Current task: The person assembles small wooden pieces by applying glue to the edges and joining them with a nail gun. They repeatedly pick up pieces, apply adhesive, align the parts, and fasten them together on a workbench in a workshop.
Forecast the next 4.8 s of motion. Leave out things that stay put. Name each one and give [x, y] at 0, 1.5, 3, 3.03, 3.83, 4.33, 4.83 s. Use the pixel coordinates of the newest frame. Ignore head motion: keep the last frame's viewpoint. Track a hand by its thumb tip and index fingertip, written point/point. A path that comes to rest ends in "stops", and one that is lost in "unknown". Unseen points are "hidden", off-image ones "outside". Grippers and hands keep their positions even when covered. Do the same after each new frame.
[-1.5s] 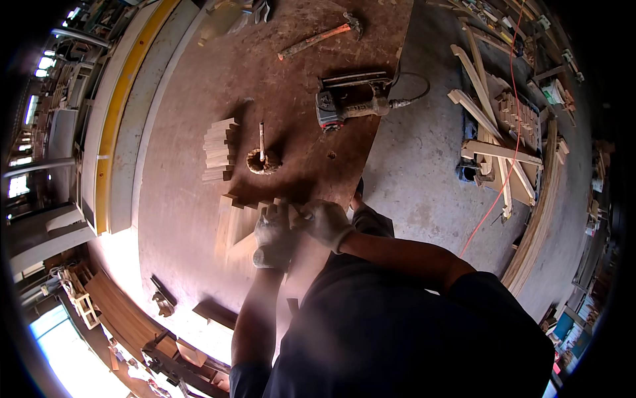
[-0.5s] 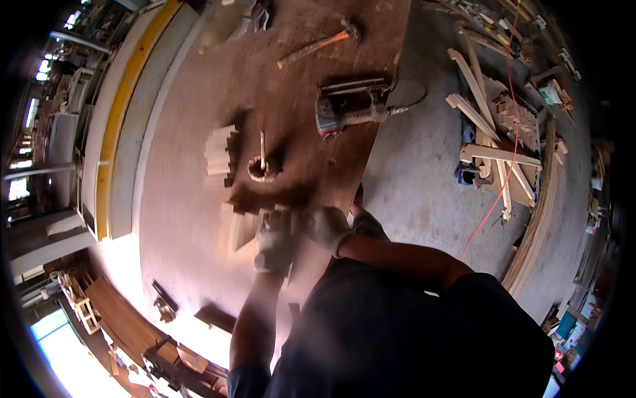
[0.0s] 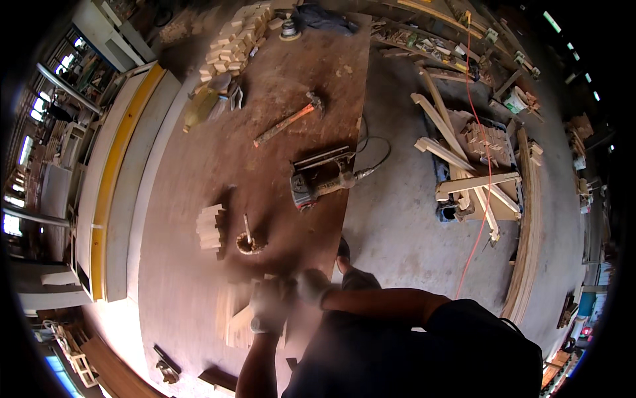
pneumatic nail gun: [320, 182] [325, 268] [320, 273] [320, 273] [319, 273] [323, 274] [326, 272]
right hand: [286, 287]/[291, 284] [333, 279]/[325, 269] [330, 281]/[319, 270] [330, 281]/[319, 270] [330, 282]/[318, 270] [333, 283]/[321, 273] [335, 275]/[325, 267]

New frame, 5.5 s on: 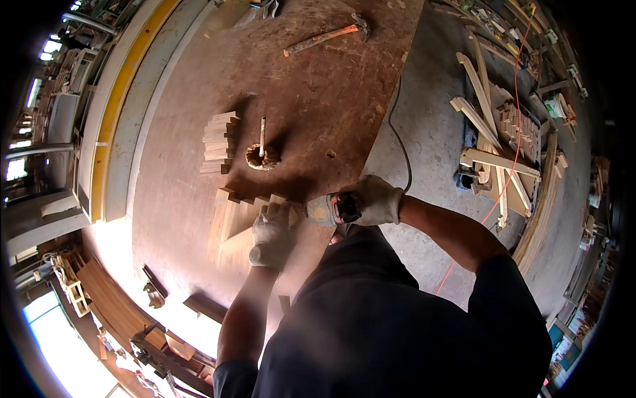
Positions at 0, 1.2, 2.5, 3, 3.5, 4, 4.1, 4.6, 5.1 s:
pneumatic nail gun: [336, 208] [338, 208] [351, 193] [328, 179] [267, 181] [241, 201] [242, 202] [239, 216] [235, 222]
wooden strip with end block: [248, 236] [247, 237] [259, 228] [254, 231] [267, 222] stops
left hand: [295, 220]/[289, 205] [292, 220]/[286, 205] [298, 211]/[296, 199] [294, 213]/[289, 196] [311, 195]/[311, 193] [324, 199]/[320, 190] [321, 196]/[316, 187] [324, 194]/[316, 178] [319, 196]/[303, 172]
right hand: [343, 219]/[337, 205] [345, 218]/[335, 202] [347, 210]/[346, 197] [333, 193]/[334, 179] [290, 202]/[293, 180] [261, 211]/[264, 196] [263, 211]/[268, 194] [255, 222]/[263, 206] [250, 224]/[257, 211]

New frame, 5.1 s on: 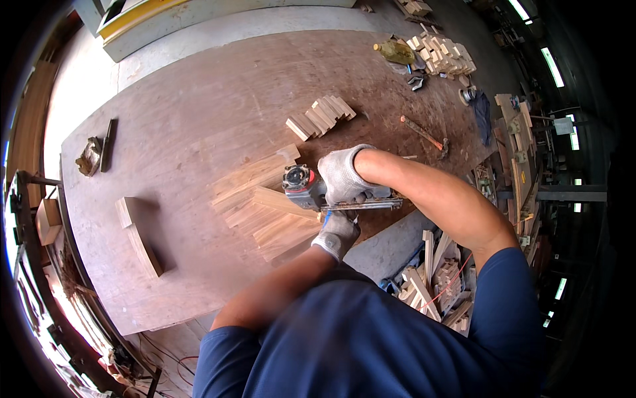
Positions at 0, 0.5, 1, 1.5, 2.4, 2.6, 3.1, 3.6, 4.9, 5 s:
pneumatic nail gun: [323, 187] [323, 187] [341, 178] [395, 200] [392, 191] stops
wooden strip with end block: [290, 204] [290, 204] [293, 204] [295, 205] [301, 207] [314, 205] [339, 215] [343, 213] [377, 196] [375, 196]
left hand: [351, 221]/[354, 196] [350, 220]/[351, 199] [350, 216]/[353, 205] [324, 215]/[326, 206] [317, 216]/[322, 195] [313, 217]/[315, 190] [323, 231]/[317, 226] [325, 232]/[320, 229] [334, 216]/[339, 187] [332, 216]/[338, 187]
right hand: [338, 200]/[349, 197] [337, 199]/[347, 196] [360, 203]/[372, 192] [400, 212]/[406, 209] [351, 243]/[358, 223] [344, 248]/[354, 226] [345, 244]/[354, 228] [344, 246]/[353, 229] [384, 202]/[366, 189] [383, 203]/[365, 190]

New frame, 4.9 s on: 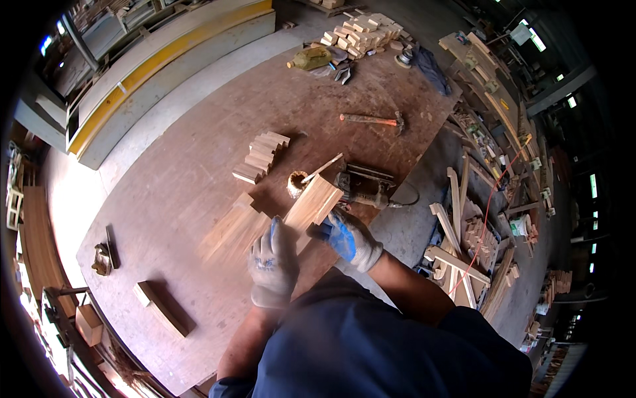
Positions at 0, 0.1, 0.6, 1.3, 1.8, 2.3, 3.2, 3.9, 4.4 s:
wooden strip with end block: [306, 213] [305, 214] [272, 223] [170, 300] [159, 305] [166, 306] stops
plain wooden strip: [287, 263] [287, 263] [287, 263] [287, 263] [287, 263] [287, 263] [261, 231] [263, 229] [270, 224]
left hand: [290, 242]/[278, 217] [289, 243]/[277, 218] [277, 261]/[250, 236] [192, 300]/[186, 304] [168, 316]/[165, 316] [252, 291]/[250, 287] [232, 233]/[228, 227] [232, 242]/[223, 219] [243, 238]/[232, 214]
right hand: [334, 210]/[316, 205] [334, 211]/[316, 206] [288, 222]/[285, 222] [312, 251]/[314, 253] [327, 251]/[331, 245] [314, 245]/[320, 229] [299, 245]/[304, 240] [279, 255]/[272, 264] [285, 254]/[279, 262]

